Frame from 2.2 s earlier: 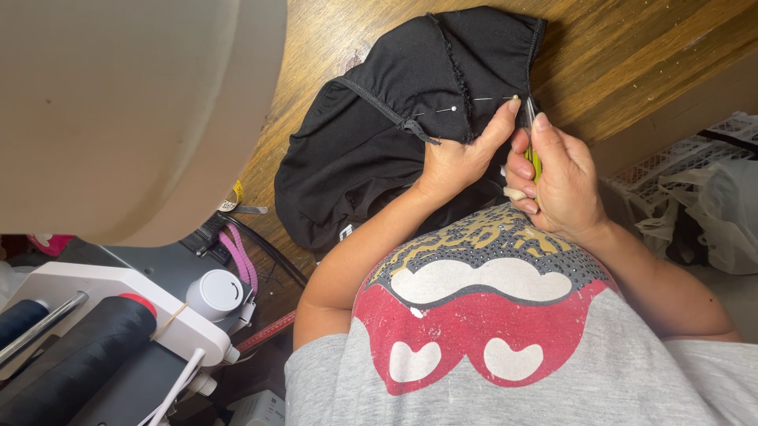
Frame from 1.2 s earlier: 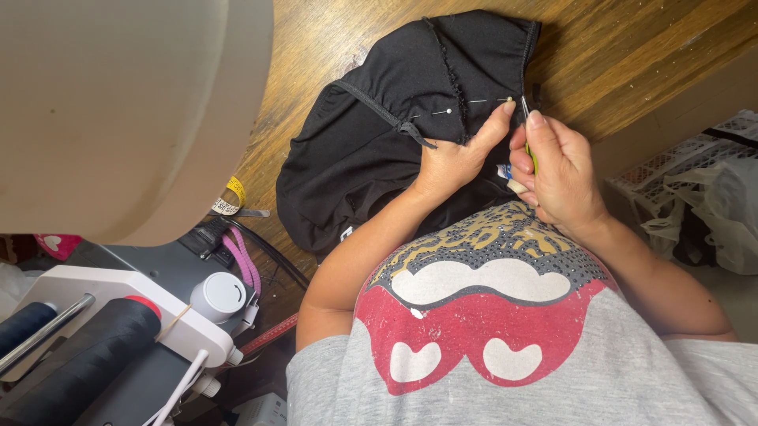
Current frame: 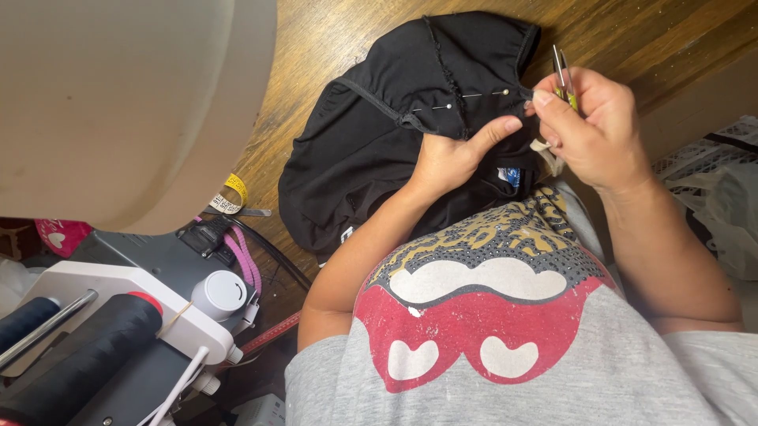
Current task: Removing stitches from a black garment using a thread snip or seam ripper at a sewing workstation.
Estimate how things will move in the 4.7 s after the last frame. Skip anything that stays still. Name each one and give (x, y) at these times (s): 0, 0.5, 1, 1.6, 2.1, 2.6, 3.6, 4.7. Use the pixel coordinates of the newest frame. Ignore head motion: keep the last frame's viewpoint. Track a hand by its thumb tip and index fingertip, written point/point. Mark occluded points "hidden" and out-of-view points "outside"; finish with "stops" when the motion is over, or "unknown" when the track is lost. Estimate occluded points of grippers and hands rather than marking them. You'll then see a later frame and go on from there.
black garment with zebra-print panel: (397, 135) (397, 134) (396, 135) (393, 134) (390, 133) (391, 133) (367, 147) (367, 151)
yellow-green thread snips with cord: (565, 85) (564, 63) (540, 121) (542, 136) (584, 99) (643, 100) (599, 16) (461, 103)
left hand: (513, 121)/(509, 103) (504, 114)/(504, 121) (486, 115)/(497, 100) (475, 86)/(485, 87) (463, 79)/(488, 75) (471, 80)/(502, 82) (464, 89)/(459, 93) (461, 97)/(467, 92)
right hand: (538, 96)/(537, 103) (535, 71)/(536, 83) (507, 98)/(509, 86) (512, 98)/(517, 91) (554, 71)/(555, 80) (569, 83)/(598, 48) outside/(524, 9) (459, 70)/(455, 81)

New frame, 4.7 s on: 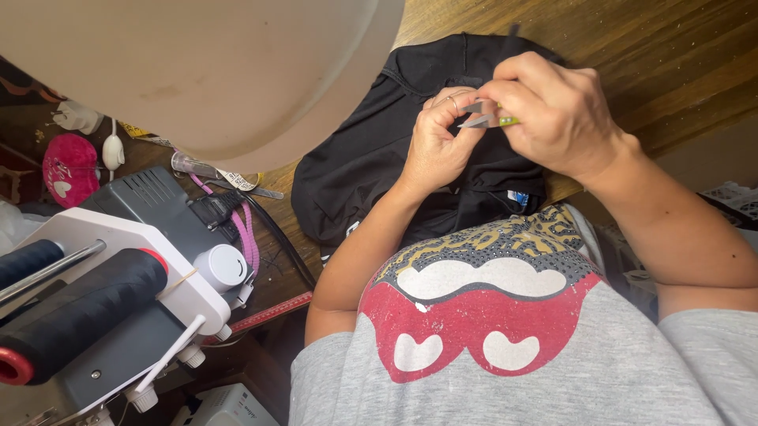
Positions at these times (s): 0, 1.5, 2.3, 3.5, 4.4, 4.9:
yellow-green thread snips with cord: (491, 116) (544, 104) (531, 109) (683, 117) (627, 81) (597, 62)
left hand: (491, 112)/(496, 108) (480, 97)/(491, 90) (484, 98)/(496, 82) (490, 97)/(497, 86) (492, 101)/(499, 90) (498, 111)/(506, 99)
right hand: (495, 85)/(490, 95) (533, 75)/(530, 73) (513, 72)/(512, 72) (633, 89)/(639, 86) unknown

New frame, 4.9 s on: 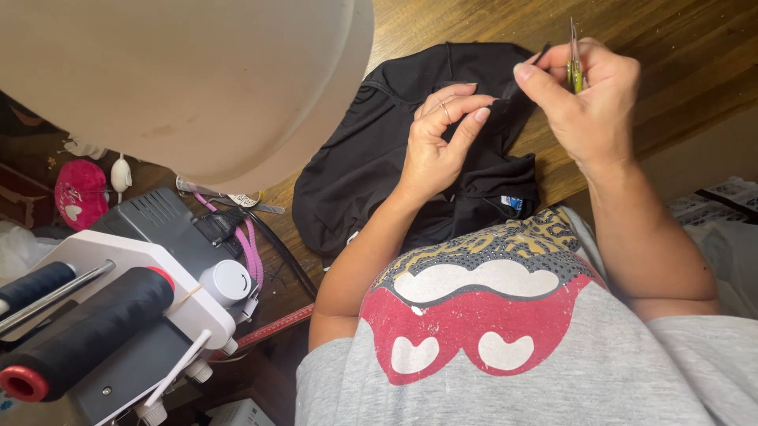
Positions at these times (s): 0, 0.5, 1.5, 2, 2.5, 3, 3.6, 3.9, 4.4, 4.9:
black garment with zebra-print panel: (393, 151) (397, 143) (394, 148) (435, 140) (428, 152) (430, 163) (426, 160) (417, 170) (406, 192) (389, 204)
yellow-green thread snips with cord: (576, 65) (565, 115) (575, 82) (596, 53) (587, 90) (540, 74) (531, 170) (564, 142) (569, 167) (534, 195)
left hand: (484, 116)/(491, 104) (490, 165)/(506, 142) (486, 178)/(487, 157) (397, 83)/(411, 82) (399, 138)/(411, 133) (432, 136)/(414, 124) (436, 194)/(390, 152) (380, 210)/(383, 186) (340, 291)/(337, 249) (288, 257)/(276, 244)
right hand: (519, 67)/(533, 74) (525, 121)/(527, 119) (541, 81)/(546, 84) (564, 34)/(568, 45) (558, 89)/(564, 89) (499, 82)/(513, 72) (494, 182)/(501, 164) (529, 148)/(543, 143) (535, 175)/(545, 172) (498, 199)/(509, 189)

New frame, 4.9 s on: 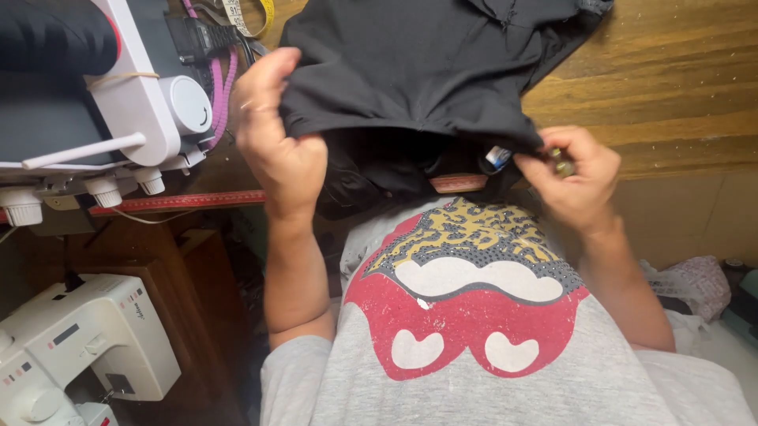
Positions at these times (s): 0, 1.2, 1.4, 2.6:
black garment with zebra-print panel: (426, 95) hidden outside (537, 86)
yellow-green thread snips with cord: (559, 161) hidden hidden (755, 127)

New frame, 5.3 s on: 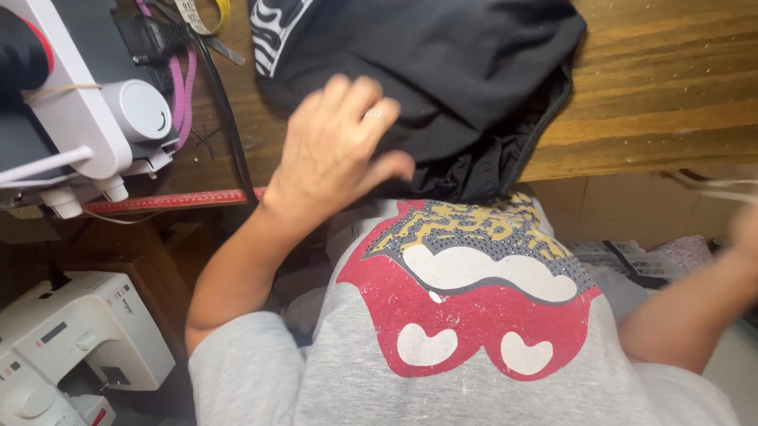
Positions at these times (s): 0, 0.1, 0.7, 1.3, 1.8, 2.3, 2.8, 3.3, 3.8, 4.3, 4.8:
black garment with zebra-print panel: (444, 77) (435, 88) (412, 109) (413, 89) (422, 68) (413, 46) (391, 13) (394, 33) (409, 36) (406, 46) (401, 28)
yellow-green thread snips with cord: hidden (693, 167) (542, 67) (552, 55) outside (498, 78) outside outside outside outside (513, 29)
left hand: (415, 160)/(381, 103) (399, 193)/(372, 132) (365, 136)/(352, 137) (386, 85)/(370, 61) outside/(381, 29) outside outside outside outside (404, 18)/outside (382, 37)/outside
right hand: (704, 144)/(719, 131) (646, 143)/(662, 129) (495, 67)/(511, 71) (502, 20)/(541, 26) outside (458, 64)/(474, 76) outside outside outside (455, 31)/outside (475, 72)/(440, 37)

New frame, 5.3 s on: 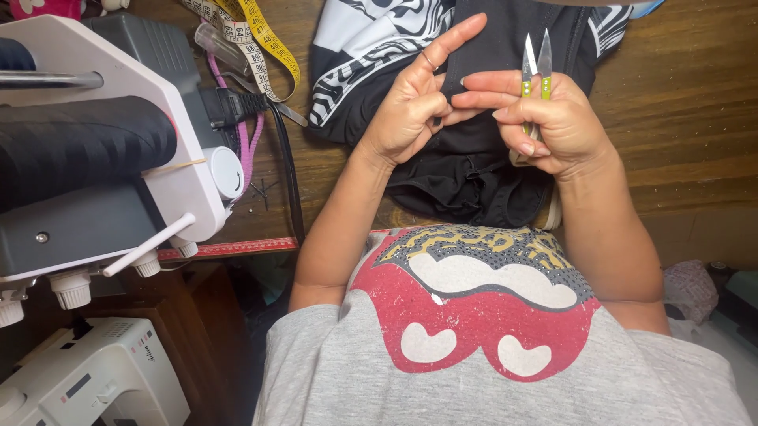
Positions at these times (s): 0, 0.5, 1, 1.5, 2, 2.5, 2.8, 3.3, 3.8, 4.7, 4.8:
black garment with zebra-print panel: (474, 124) (474, 126) (477, 125) (477, 113) (485, 116) (485, 121) (493, 122) (503, 122) (507, 68) (499, 132) (499, 131)
yellow-green thread snips with cord: (535, 85) (534, 83) (547, 83) (618, 117) (580, 122) (557, 110) (579, 95) (595, 83) (579, 123) (568, 107) (573, 103)
left hand: (452, 110)/(480, 21) (456, 111)/(479, 22) (457, 90)/(471, 21) (482, 80)/(471, 23) (481, 78)/(468, 20) (490, 86)/(502, 64) (499, 91)/(507, 74) (510, 88)/(533, 70) (525, 102)/(535, 84) (518, 97)/(524, 97) (518, 99)/(527, 97)
right hand: (502, 118)/(472, 86) (500, 115)/(472, 86) (513, 112)/(486, 85) (589, 110)/(589, 107) (552, 116)/(557, 102) (509, 117)/(535, 97) (533, 95)/(551, 86) (537, 86)/(571, 77) (529, 122)/(554, 98) (546, 85)/(541, 88) (536, 87)/(539, 79)

